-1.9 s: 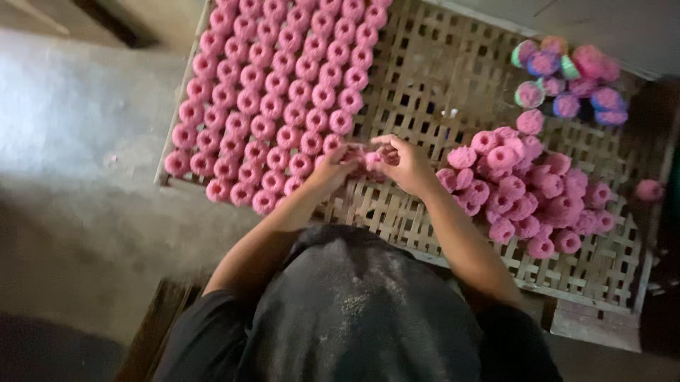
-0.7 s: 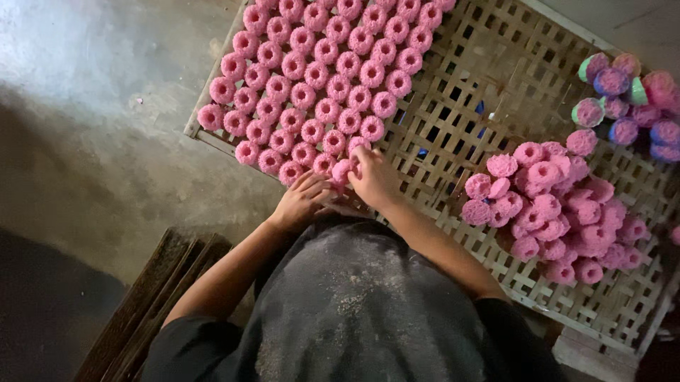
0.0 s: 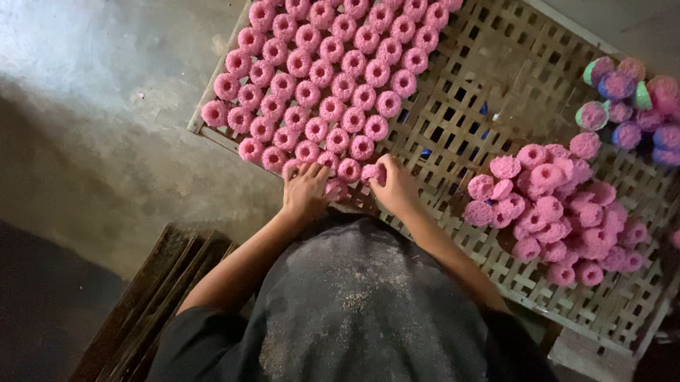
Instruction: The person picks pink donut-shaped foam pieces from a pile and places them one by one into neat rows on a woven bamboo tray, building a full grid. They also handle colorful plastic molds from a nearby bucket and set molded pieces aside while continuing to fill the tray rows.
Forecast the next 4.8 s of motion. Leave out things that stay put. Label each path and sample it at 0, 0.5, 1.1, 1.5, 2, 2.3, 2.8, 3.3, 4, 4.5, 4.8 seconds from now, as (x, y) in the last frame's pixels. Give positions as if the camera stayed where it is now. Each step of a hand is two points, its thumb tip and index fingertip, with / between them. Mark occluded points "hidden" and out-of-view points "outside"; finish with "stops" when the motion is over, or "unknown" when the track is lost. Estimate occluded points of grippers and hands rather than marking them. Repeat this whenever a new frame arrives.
pink foam ring: (373, 174) (434, 96) outside outside stops
pink foam ring: (584, 145) (584, 145) (584, 145) (584, 145) (602, 159) (553, 78) (483, 5) (472, 11) stops
pink foam ring: (505, 167) (505, 167) (505, 167) (505, 167) (525, 163) (490, 108) (450, 56) (461, 35) stops
pink foam ring: hidden hidden hidden hidden hidden hidden hidden (594, 134) (582, 145) (495, 37) (482, 27)
left hand: (338, 188)/(327, 169) (348, 184)/(346, 171) (335, 113)/(336, 103) (439, 145)/(451, 135) (557, 174)/(564, 151) (532, 103)/(528, 82) (484, 22)/outside outside outside outside (472, 13)/(477, 1)
right hand: (372, 176)/(381, 164) (450, 78)/(457, 73) outside (611, 69)/(608, 62) (622, 153)/(651, 152) (621, 49)/(649, 36) outside (621, 86)/(636, 78) (574, 132)/(588, 131) (512, 17)/(514, 15) (497, 0)/outside

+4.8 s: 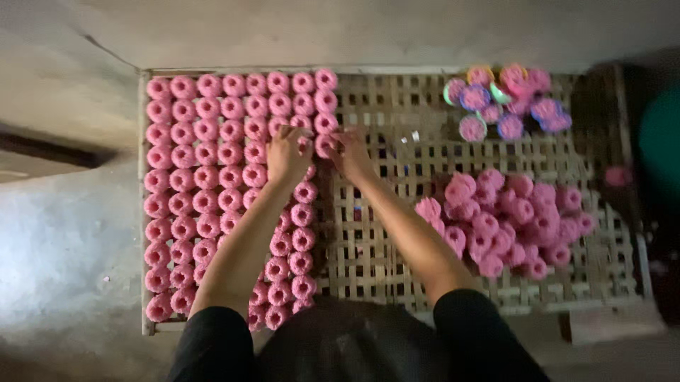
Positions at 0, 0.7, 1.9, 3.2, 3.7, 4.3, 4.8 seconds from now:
pink foam ring: hidden (407, 193) (327, 177) stops
pink foam ring: hidden (404, 203) (333, 210) (330, 198) stops
pink foam ring: hidden hidden hidden hidden (436, 246) (329, 259) (326, 254)
left hand: (310, 145)/(309, 135) (398, 211)/(407, 194) (332, 233)/(326, 220) (325, 208)/(313, 196) (311, 242)/(305, 231) (305, 254)/(299, 242) (319, 274)/(311, 252)
right hand: (317, 140)/(322, 125) (415, 207)/(417, 194) (314, 183)/(321, 175) (321, 230)/(330, 222) (434, 253)/(418, 240) (322, 260)/(331, 248) (312, 244)/(326, 235)

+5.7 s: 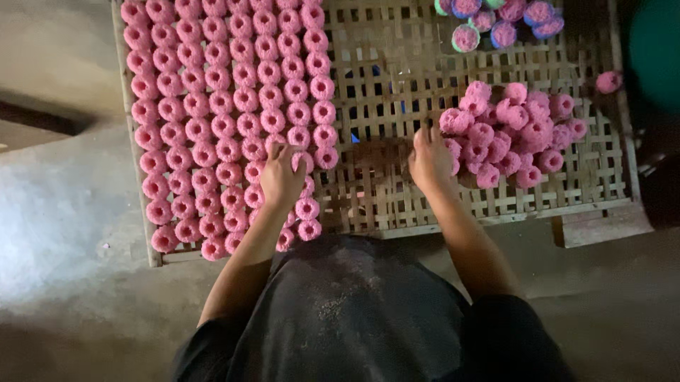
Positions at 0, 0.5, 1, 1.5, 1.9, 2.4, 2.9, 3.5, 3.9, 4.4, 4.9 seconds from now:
pink foam ring: (423, 152) (326, 180) (334, 178) stops
pink foam ring: (430, 171) (430, 171) (422, 177) (330, 201) (337, 200) stops
pink foam ring: hidden hidden hidden (444, 173) (444, 173) (393, 192) (336, 224) (340, 217) stops
pink foam ring: hidden hidden hidden hidden (434, 169) (434, 169) (434, 169) (419, 111) outside outside outside
pink foam ring: hidden hidden hidden hidden hidden hidden hidden hidden hidden (495, 72) (503, 85)
left hand: (304, 158)/(300, 148) (303, 182)/(298, 171) (321, 180)/(312, 171) (313, 188)/(304, 173) (313, 190)/(307, 181) (305, 193)/(300, 186) (309, 198)/(303, 189) (355, 159)/(349, 147) (346, 127)/(344, 120) (382, 129)/(380, 120) (458, 135)/(455, 120)
right hand: (413, 148)/(418, 130) (322, 177)/(327, 170) (413, 182)/(422, 172) (334, 206)/(338, 198) (448, 173)/(458, 168) (387, 199)/(395, 186) (344, 225)/(346, 215) (417, 102)/(418, 89) outside outside (495, 70)/(509, 59)

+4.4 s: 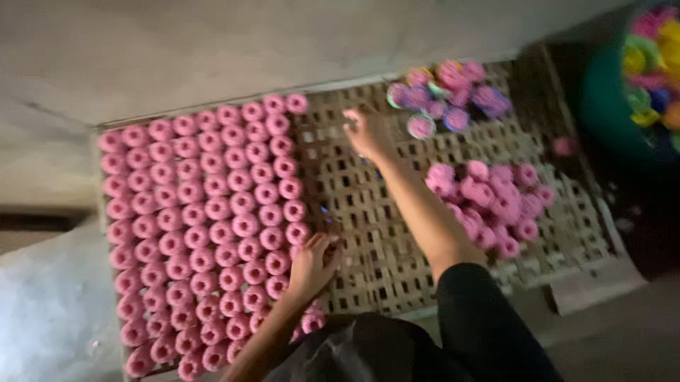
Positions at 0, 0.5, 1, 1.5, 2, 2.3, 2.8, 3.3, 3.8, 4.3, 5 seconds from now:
pink foam ring: (440, 174) (447, 179) (346, 129) (331, 124) (309, 115) (304, 111) (306, 116) stops
pink foam ring: (438, 187) (448, 195) (332, 136) (321, 156) (327, 156) (322, 143) (312, 131) (311, 137) stops
pink foam ring: hidden (432, 208) (357, 195) (346, 186) (346, 186) (346, 186) (346, 191) (357, 184) (317, 156) stops
pink foam ring: hidden hidden (344, 199) (332, 192) (332, 192) (332, 192) (331, 195) (332, 198) (336, 194) (327, 181) (321, 185)
pink foam ring: hidden hidden hidden hidden hidden hidden hidden hidden hidden (458, 194) (456, 165)
left hand: (339, 250)/(336, 240) (422, 230)/(418, 213) (342, 203)/(334, 179) (328, 172)/(321, 156) (312, 141)/(315, 131) (305, 134)/(305, 132) (298, 123)/(291, 112) (320, 208)/(322, 194) (322, 201)/(328, 180) (324, 183)/(314, 164) (307, 198)/(290, 182)
right hand: (342, 120)/(344, 107) (443, 173)/(455, 161) (340, 125)/(342, 116) (315, 130)/(319, 113) (287, 95)/(297, 87) (282, 89)/(293, 83) (338, 185)/(339, 175) (354, 178)/(355, 178) (298, 143)/(309, 136) (344, 152)/(347, 142) (445, 176)/(452, 165)

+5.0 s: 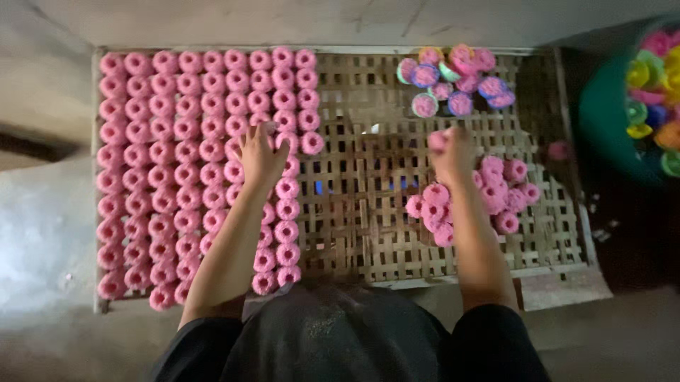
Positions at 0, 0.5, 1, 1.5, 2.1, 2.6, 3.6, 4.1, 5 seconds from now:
pink foam ring: (438, 141) (309, 164) stops
pink foam ring: hidden hidden hidden (468, 169) (309, 188) stops
pink foam ring: hidden hidden hidden hidden (323, 203) (306, 218) (317, 210) (315, 211) (311, 208)
pink foam ring: hidden hidden hidden hidden hidden hidden (430, 192) (439, 177) (310, 230)
left hand: (289, 145)/(275, 126) (270, 173)/(262, 158) (269, 184)/(265, 168) (319, 200)/(315, 182) (295, 208)/(285, 190) (292, 235)/(283, 207) (299, 212)/(297, 196) (308, 218)/(296, 198) (280, 245)/(275, 229)
right hand: (426, 151)/(435, 141) (298, 169)/(297, 156) (409, 163)/(400, 145) (454, 187)/(462, 169) (318, 213)/(316, 194) (293, 189)/(299, 183) (293, 165)/(306, 161) (441, 173)/(442, 168) (355, 221)/(359, 217)

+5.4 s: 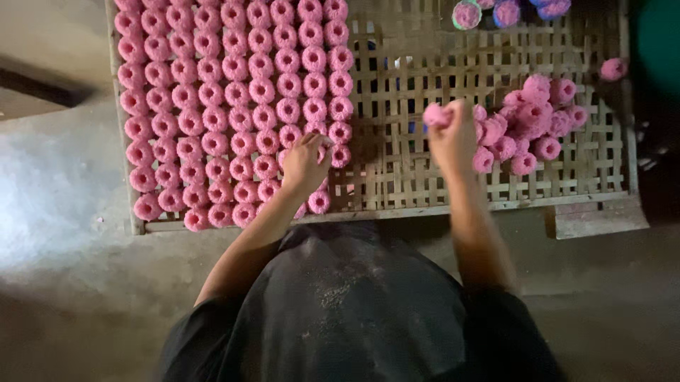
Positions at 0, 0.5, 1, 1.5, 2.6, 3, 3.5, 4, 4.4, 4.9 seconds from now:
pink foam ring: (437, 116) (339, 178) stops
pink foam ring: hidden (469, 134) (465, 137) (457, 130) (342, 202) stops
pink foam ring: hidden hidden hidden hidden (480, 113) (455, 40) outside outside stops
pink foam ring: hidden hidden hidden hidden hidden hidden hidden hidden (557, 72) (489, 28)
pink foam ring: hidden hidden hidden hidden (469, 112) (469, 112) (469, 112) (469, 112) (475, 126) (387, 80)
left hand: (331, 151)/(324, 139) (324, 162)/(321, 154) (319, 170)/(317, 162) (316, 167)/(313, 158) (375, 143)/(376, 135) (382, 107)/(378, 95) (352, 75)/(354, 70) (422, 97)/(425, 83) (466, 135)/(475, 107) (391, 89)/(390, 68)
right hand: (431, 120)/(443, 115) (341, 178)/(347, 172) (470, 136)/(479, 119) (458, 139)/(468, 126) (478, 107)/(479, 96) (465, 23)/(474, 1) outside (495, 28)/(503, 21) (547, 84)/(562, 62) (490, 11)/outside

